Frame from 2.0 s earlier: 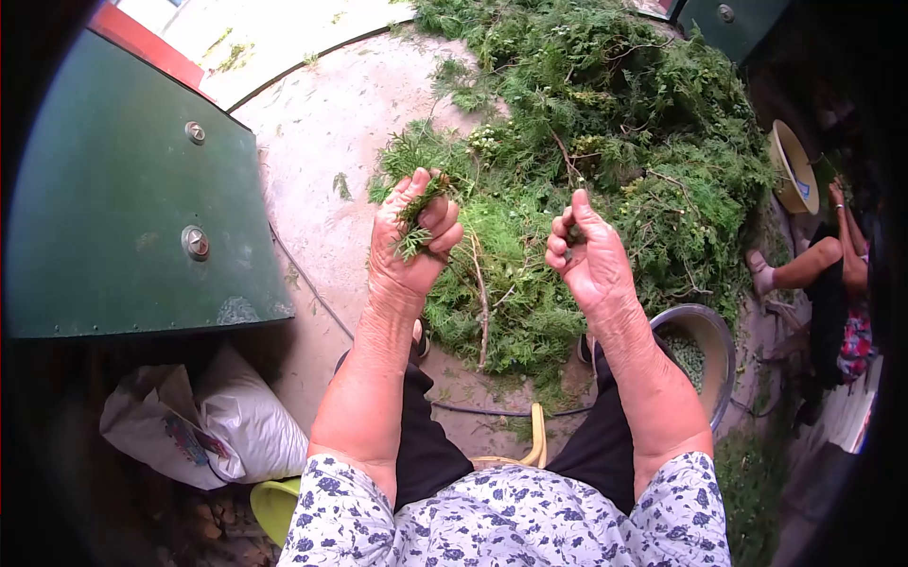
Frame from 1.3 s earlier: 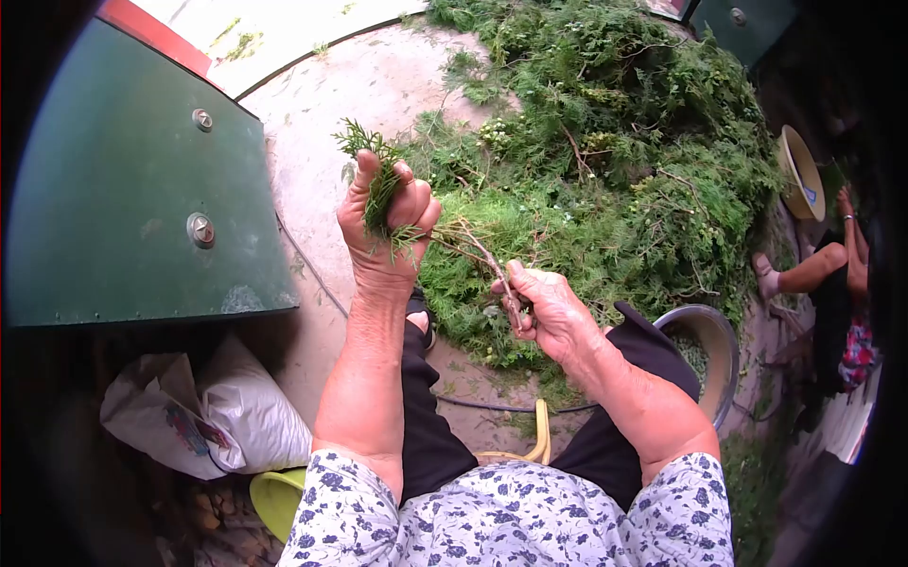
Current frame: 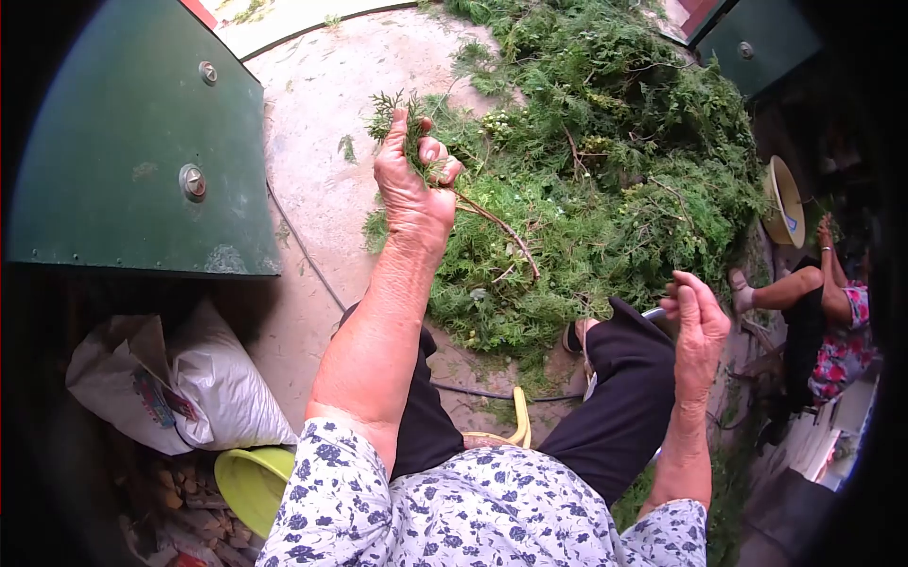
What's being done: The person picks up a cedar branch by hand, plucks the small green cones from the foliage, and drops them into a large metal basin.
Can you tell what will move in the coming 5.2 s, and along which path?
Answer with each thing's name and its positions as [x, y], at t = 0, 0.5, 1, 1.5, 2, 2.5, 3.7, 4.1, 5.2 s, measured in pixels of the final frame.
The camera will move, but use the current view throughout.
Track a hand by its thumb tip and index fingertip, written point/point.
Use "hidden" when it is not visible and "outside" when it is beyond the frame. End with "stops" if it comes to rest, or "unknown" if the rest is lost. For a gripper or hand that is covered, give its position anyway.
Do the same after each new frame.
cedar branch with green foliage: [447, 191] [476, 186] [483, 192] [485, 228] [498, 386] hidden hidden hidden hidden
cedar branch with green cones: hidden hidden hidden hidden hidden hidden [516, 245] [524, 243] [533, 181]
left hand: [392, 110]/[420, 124] [359, 106]/[377, 108] [308, 131]/[319, 129] [311, 133]/[315, 132] [321, 134]/[324, 134] [336, 134]/[340, 131] [401, 122]/[409, 122] [428, 124]/[435, 124] [509, 143]/[502, 146]
right hand: [683, 287]/[678, 272] [550, 237]/[541, 247] [588, 255]/[577, 255] [584, 274]/[577, 269] [539, 344]/[539, 338] [592, 113]/[584, 106] [512, 261]/[522, 270] [514, 263]/[517, 265] [514, 278]/[508, 277]

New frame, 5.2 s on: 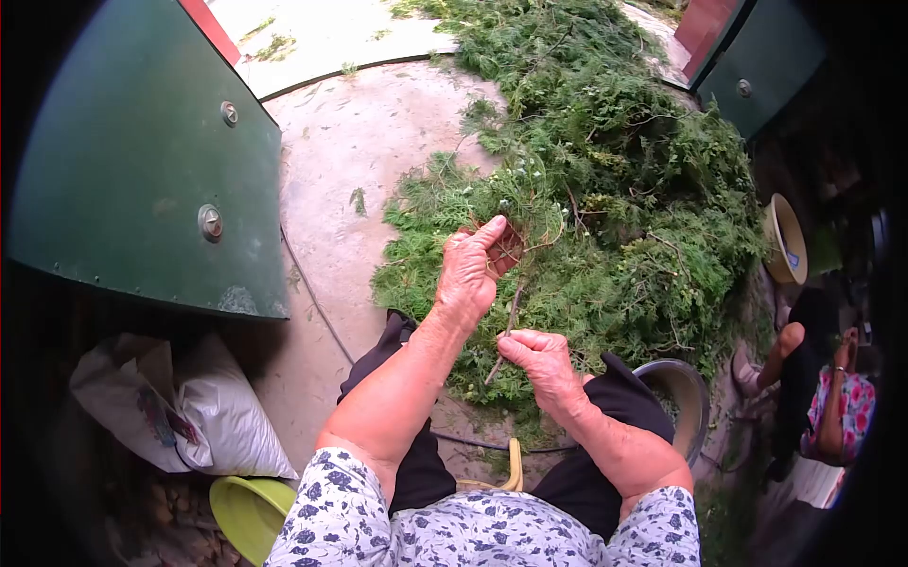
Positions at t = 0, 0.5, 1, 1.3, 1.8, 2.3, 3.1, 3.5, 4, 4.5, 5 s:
cedar branch with green cones: [522, 255] [516, 267] [526, 262] [527, 261] [529, 260] [533, 266] [537, 262] [531, 264] [535, 264] [537, 270] [534, 279]
left hand: [501, 219]/[495, 221] [525, 243]/[526, 239] [538, 249]/[539, 247] [543, 251]/[545, 249] [547, 252]/[548, 258] [559, 257]/[561, 257] [558, 252]/[558, 266] [552, 255]/[553, 255] [554, 258]/[552, 260] [563, 272]/[562, 269] [558, 284]/[551, 281]
right hand: [501, 344]/[497, 343] [553, 261]/[555, 250] [564, 251]/[560, 244] [568, 249]/[556, 236] [590, 238]/[575, 237] [580, 249]/[568, 251] [575, 251]/[569, 248] [564, 260]/[562, 257] [585, 255]/[579, 246] [580, 249]/[576, 250] [563, 274]/[557, 260]

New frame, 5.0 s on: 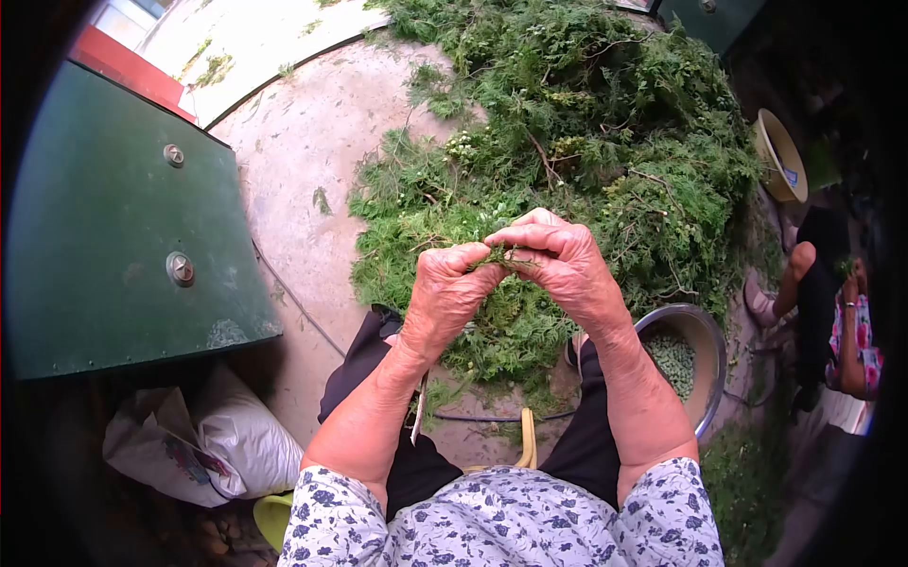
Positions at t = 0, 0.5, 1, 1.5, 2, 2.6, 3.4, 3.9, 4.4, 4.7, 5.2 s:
cedar branch with green cones: [475, 269] [450, 265] [456, 258] [494, 273] [475, 264] [466, 262] [473, 270] [476, 274] [477, 274] [463, 275] [473, 276]
handful of small green cones: hidden [540, 242] hidden hidden hidden hidden [564, 239] [548, 243] [521, 239] stops
left hand: [506, 268]/[500, 266] [489, 240]/[491, 240] [473, 243]/[479, 247] [546, 371]/[539, 281] [489, 245]/[498, 229] [484, 241]/[489, 239] [495, 251]/[476, 265] [502, 255]/[483, 264] [488, 259]/[489, 265] [490, 252]/[490, 254] [493, 260]/[488, 263]
right hand: [507, 258]/[498, 242] [545, 217]/[538, 209] [492, 254]/[487, 272] [498, 246]/[490, 253] [481, 255]/[477, 269] [525, 206]/[522, 201] [569, 194]/[562, 193] [551, 205]/[540, 213] [493, 242]/[496, 221] [513, 228]/[508, 225] [493, 246]/[496, 230]

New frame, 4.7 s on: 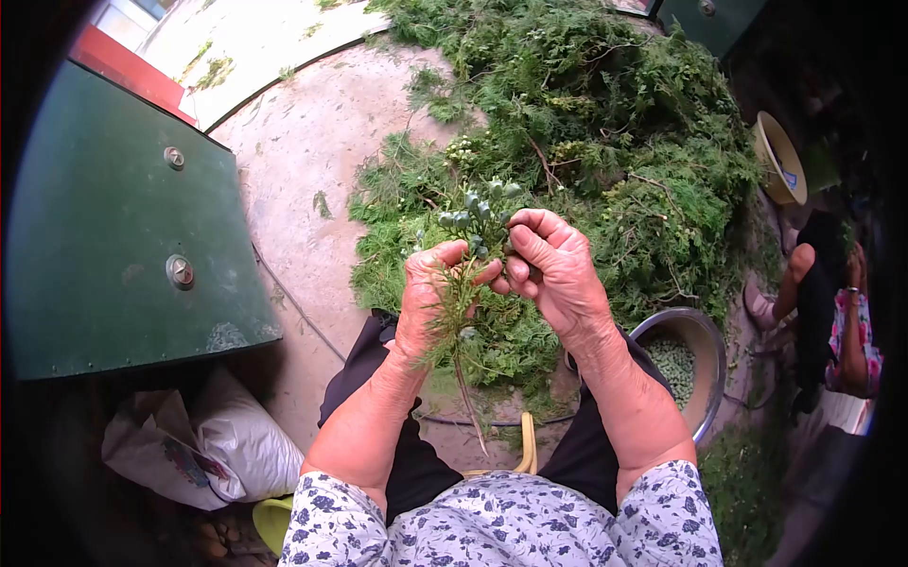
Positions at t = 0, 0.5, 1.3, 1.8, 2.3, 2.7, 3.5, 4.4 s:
left hand: [492, 258]/[492, 259] [495, 266]/[490, 268] [497, 267]/[490, 269] [488, 244]/[484, 254] [482, 250]/[484, 241] [500, 258]/[493, 259] [491, 269]/[488, 259] [479, 262]/[481, 252]
right hand: [515, 234]/[510, 231] [495, 252]/[498, 235] [495, 258]/[495, 245] [669, 245]/[668, 234] [713, 372]/[716, 360] [551, 272]/[555, 237] [551, 227]/[547, 217] [547, 201]/[528, 212]

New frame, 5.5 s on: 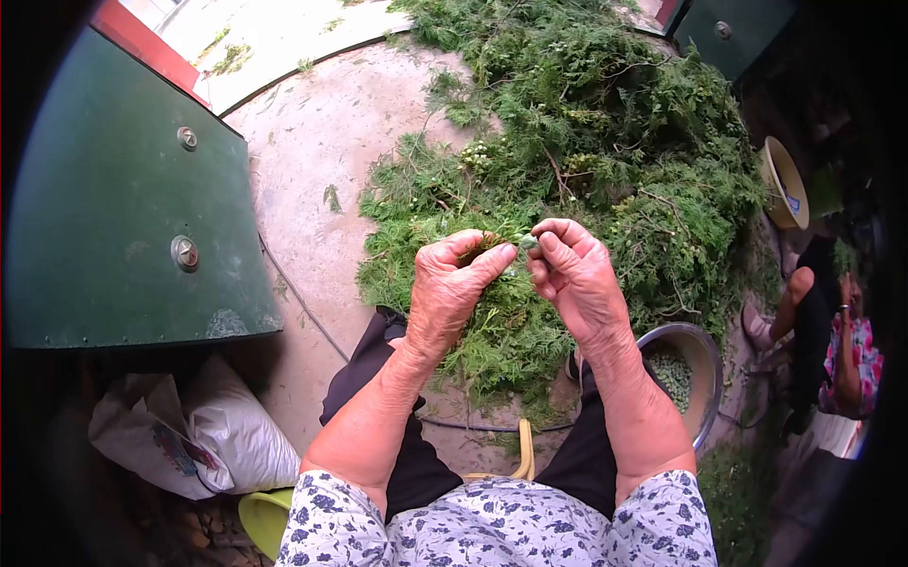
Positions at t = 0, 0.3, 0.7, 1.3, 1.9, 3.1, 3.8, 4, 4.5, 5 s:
cedar branch with green cones: [480, 264] [483, 267] [483, 272] [484, 266] [475, 267] [482, 275] [489, 278] stops
handful of small green cones: [533, 247] [533, 252] [534, 245] [551, 253] [559, 271] [542, 273] [534, 285] [534, 286] hidden hidden
left hand: [508, 249]/[504, 254] [513, 254]/[508, 260] [516, 257]/[516, 263] [507, 249]/[504, 260] [501, 235]/[499, 245] [496, 232]/[494, 239] [490, 220]/[490, 224] [493, 224]/[488, 229] [487, 220]/[488, 239] [513, 246]/[516, 258]
right hand: [551, 233]/[537, 230] [551, 233]/[531, 230] [530, 248]/[521, 235] [559, 227]/[545, 221] [560, 228]/[548, 236] [511, 275]/[506, 262] [505, 285]/[496, 262] [505, 293]/[498, 273] [510, 282]/[508, 267] [538, 252]/[531, 242]

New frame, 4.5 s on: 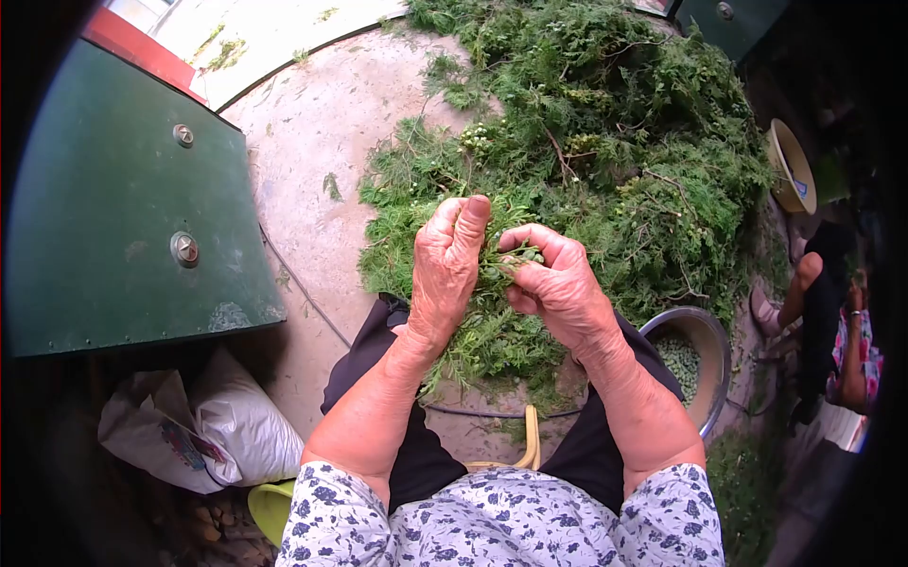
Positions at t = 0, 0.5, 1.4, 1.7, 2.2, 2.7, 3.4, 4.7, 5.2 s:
cedar branch with green cones: [488, 268] [486, 266] [488, 260] [488, 256] [407, 263] [386, 283] [450, 390] [451, 448] [447, 442]
handful of small green cones: hidden hidden [557, 276] [610, 265] [676, 252] hidden hidden hidden hidden
left hand: [479, 201]/[482, 221] [507, 227]/[511, 240] [514, 237]/[509, 242] [518, 257]/[514, 260] [380, 187]/[396, 215] [313, 201]/[346, 240] [401, 347]/[417, 386] [455, 429]/[448, 420] [459, 424]/[449, 419]
right hand: [506, 265]/[503, 249] [535, 233]/[527, 223] [541, 227]/[531, 229] [526, 241]/[520, 242] [670, 209]/[665, 200] [695, 377]/[694, 371] [509, 355]/[485, 354] [479, 436]/[482, 424] [514, 419]/[504, 407]

